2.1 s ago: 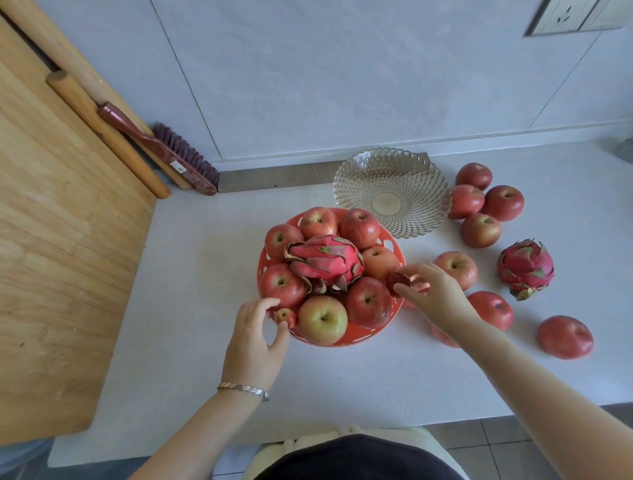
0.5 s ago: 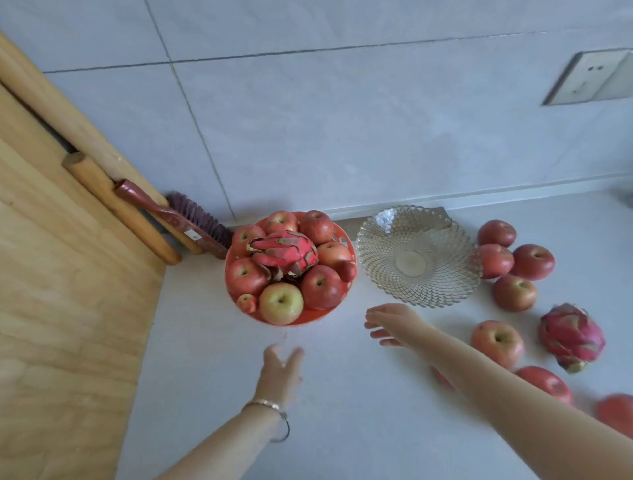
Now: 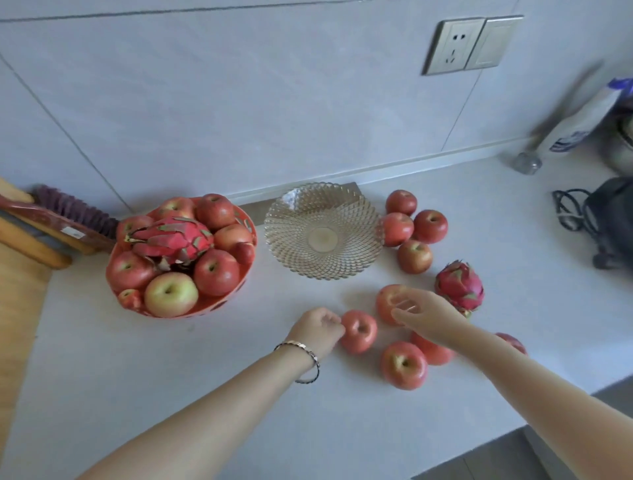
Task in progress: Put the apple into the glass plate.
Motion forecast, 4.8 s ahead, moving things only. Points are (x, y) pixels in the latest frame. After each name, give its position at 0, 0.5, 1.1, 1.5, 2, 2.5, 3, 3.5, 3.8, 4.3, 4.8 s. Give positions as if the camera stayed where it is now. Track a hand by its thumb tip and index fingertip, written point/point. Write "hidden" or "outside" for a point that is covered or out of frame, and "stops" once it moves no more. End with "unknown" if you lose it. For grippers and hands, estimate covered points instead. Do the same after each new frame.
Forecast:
glass plate: (323, 232) (323, 232) (333, 254) (340, 259) (339, 257) (341, 256) (344, 302) (357, 301) stops
orange-red apple: (394, 304) (395, 300) (369, 252) (332, 259) (333, 302) stops
red apple: (357, 332) (357, 332) (357, 332) (357, 332) (357, 332) (360, 331) (435, 302) (461, 302) (461, 304) (370, 257) (334, 258)
red-yellow apple: (404, 365) (404, 365) (404, 365) (404, 365) (404, 365) (404, 365) (404, 365) (411, 371) (419, 350) (299, 283) (305, 271)
left hand: (340, 328)/(343, 328) (337, 283)/(321, 297) (307, 295)/(292, 281) (307, 300)/(293, 289) (308, 302)/(291, 287) (307, 300)/(289, 287) (310, 354)/(286, 337) (399, 383)/(413, 333) (429, 378)/(411, 322) (300, 304)/(299, 258) (296, 284)/(307, 247)
right hand: (393, 313)/(389, 307) (392, 321)/(383, 281) (365, 268)/(367, 230) (330, 277)/(328, 239) (363, 339)/(376, 321) (351, 343)/(367, 326) (421, 312)/(433, 299) (446, 314)/(454, 292) (448, 314)/(453, 292) (361, 271)/(370, 241) (335, 276)/(324, 241)

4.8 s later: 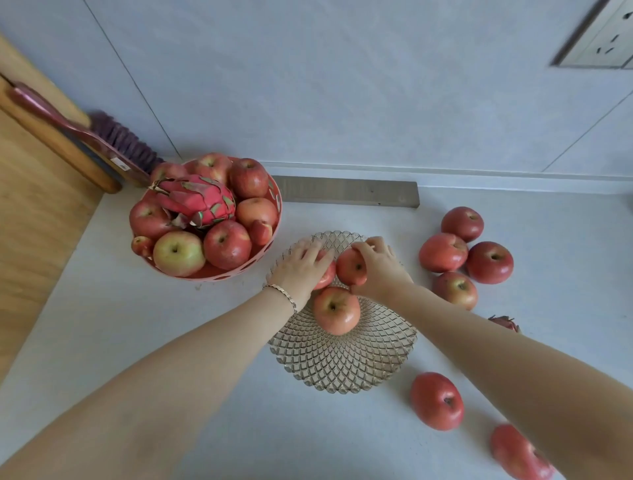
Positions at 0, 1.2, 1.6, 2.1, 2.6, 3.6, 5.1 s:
orange-red apple: (336, 311) (336, 311) (344, 349) (345, 346) (346, 350) stops
red apple: (354, 266) (371, 309) stops
red-yellow apple: (319, 269) (316, 317) (318, 316) (325, 317) (325, 320) (322, 327) (349, 327)
red apple: (437, 401) (437, 401) (437, 401) (437, 401) (440, 403) (370, 413) (352, 413)
left hand: (305, 279)/(330, 244) (302, 361)/(292, 297) (312, 331)/(320, 282) (343, 368)/(341, 320) (346, 364)/(343, 319) (348, 365)/(343, 318) (345, 332)/(335, 329)
right hand: (349, 286)/(351, 243) (337, 389)/(367, 364) (332, 371)/(368, 348) (339, 370)/(365, 350) (430, 438)/(427, 374) (359, 354)/(368, 420) (336, 375)/(347, 373)

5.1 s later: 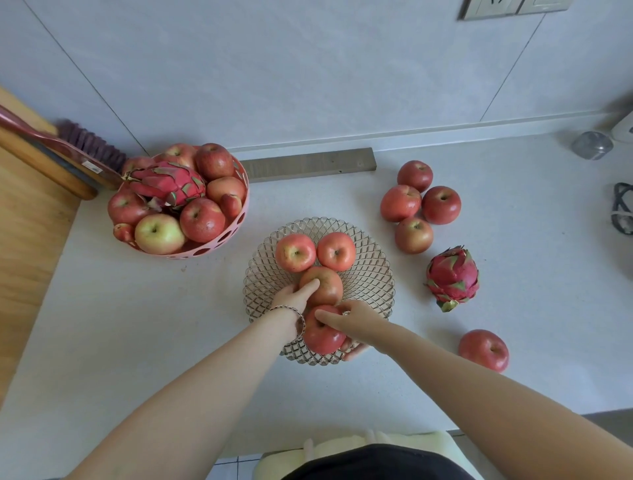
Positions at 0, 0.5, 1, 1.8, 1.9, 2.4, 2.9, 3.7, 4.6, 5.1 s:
red-yellow apple: (296, 252) (296, 252) (296, 252) (296, 252) (296, 252) (296, 252) (296, 252) (296, 252) (296, 252) (304, 236)
red apple: (324, 330) (322, 326) (316, 324) (338, 335) (338, 335) (338, 335) (343, 334) (350, 324) (351, 313) (346, 317)
red apple: (484, 351) (484, 351) (484, 351) (477, 350) (476, 350) (370, 291) (364, 286) (363, 277) stops
left hand: (319, 279)/(312, 282) (313, 280)/(308, 275) (314, 275)/(301, 271) (273, 298)/(263, 273) (269, 308)/(262, 272) (285, 328)/(251, 287) (358, 326)/(330, 321) (329, 285)/(324, 300) (326, 279)/(309, 270) (315, 242)/(295, 221)
right hand: (314, 313)/(326, 315) (311, 314)/(327, 321) (304, 309)/(316, 317) (472, 356)/(454, 298) (472, 357)/(452, 299) (365, 305)/(358, 270) (364, 302)/(357, 266) (341, 357)/(345, 297) (351, 310)/(356, 286) (394, 246)/(416, 222)

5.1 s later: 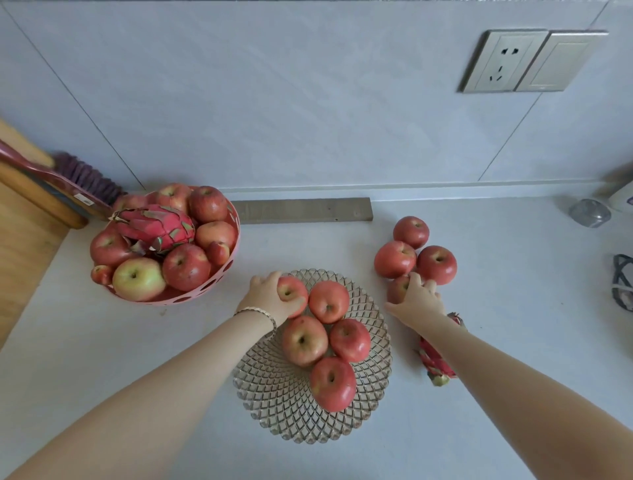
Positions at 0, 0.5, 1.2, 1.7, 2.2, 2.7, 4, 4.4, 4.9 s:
red-yellow apple: (289, 296) (289, 296) (280, 335) stops
red-yellow apple: (404, 290) (385, 286) (263, 357) (269, 328) (267, 328) (265, 322) (287, 384) stops
red apple: (395, 259) (395, 259) (395, 259) (395, 259) (388, 261) (375, 285) (333, 406) (329, 404) (334, 404)
left hand: (301, 298)/(284, 272) (309, 295)/(282, 264) (268, 381)/(270, 327) (276, 338)/(275, 309) (270, 357)/(269, 296) (274, 341)/(276, 299) (311, 388)/(278, 375) (307, 401)/(270, 352) (304, 360)/(284, 310)
right hand: (385, 305)/(409, 280) (366, 297)/(390, 263) (319, 373)/(314, 354) (369, 302)/(366, 291) (388, 278)/(383, 240) (357, 303)/(369, 267) (313, 450)/(330, 394) (314, 443)/(333, 389) (353, 370)/(369, 327)

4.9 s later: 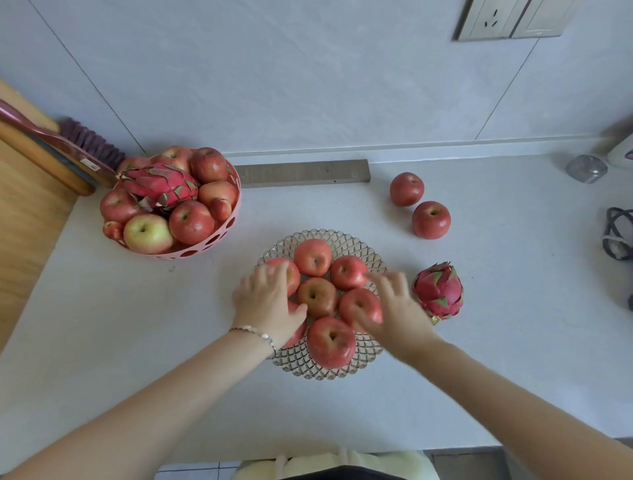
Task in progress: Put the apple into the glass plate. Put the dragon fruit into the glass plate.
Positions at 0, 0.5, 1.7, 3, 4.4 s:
dark red apple: (430, 220) (428, 216) (317, 218) (314, 299) (312, 301)
dark red apple: (407, 189) (407, 189) (395, 197) (321, 260) (305, 252)
round dragon fruit: (438, 291) (438, 291) (438, 291) (438, 291) (357, 274)
left hand: (304, 300)/(284, 257) (370, 227)/(368, 221) (341, 242)/(319, 199) (334, 322)/(305, 257) (304, 248)/(298, 229)
right hand: (349, 307)/(364, 270) (411, 226)/(436, 199) (379, 206)/(396, 182) (337, 274)/(320, 225) (344, 299)/(365, 252)

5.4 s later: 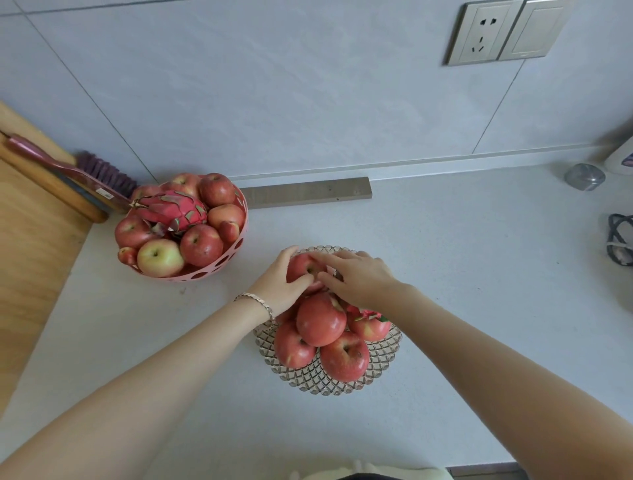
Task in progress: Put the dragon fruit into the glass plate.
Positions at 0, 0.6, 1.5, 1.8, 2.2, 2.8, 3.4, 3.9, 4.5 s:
dark red apple: (320, 319) (323, 317) (306, 309) (304, 313) (307, 317) stops
round dragon fruit: (360, 308) (360, 308) (349, 294) (349, 298) (355, 304) stops
left hand: (314, 276)/(300, 245) (343, 336)/(325, 284) (314, 332)/(311, 286) (311, 339)/(313, 289) (315, 342)/(315, 290) (308, 349)/(324, 295) (319, 336)/(303, 286) (322, 334)/(309, 285) (271, 307)/(275, 343)
right hand: (316, 271)/(307, 248) (326, 268)/(309, 249) (330, 295)/(349, 267) (332, 292)/(354, 274) (292, 277)/(294, 249) (289, 275)/(299, 255) (297, 263)/(305, 252) (297, 263)/(306, 254) (386, 282)/(386, 313)

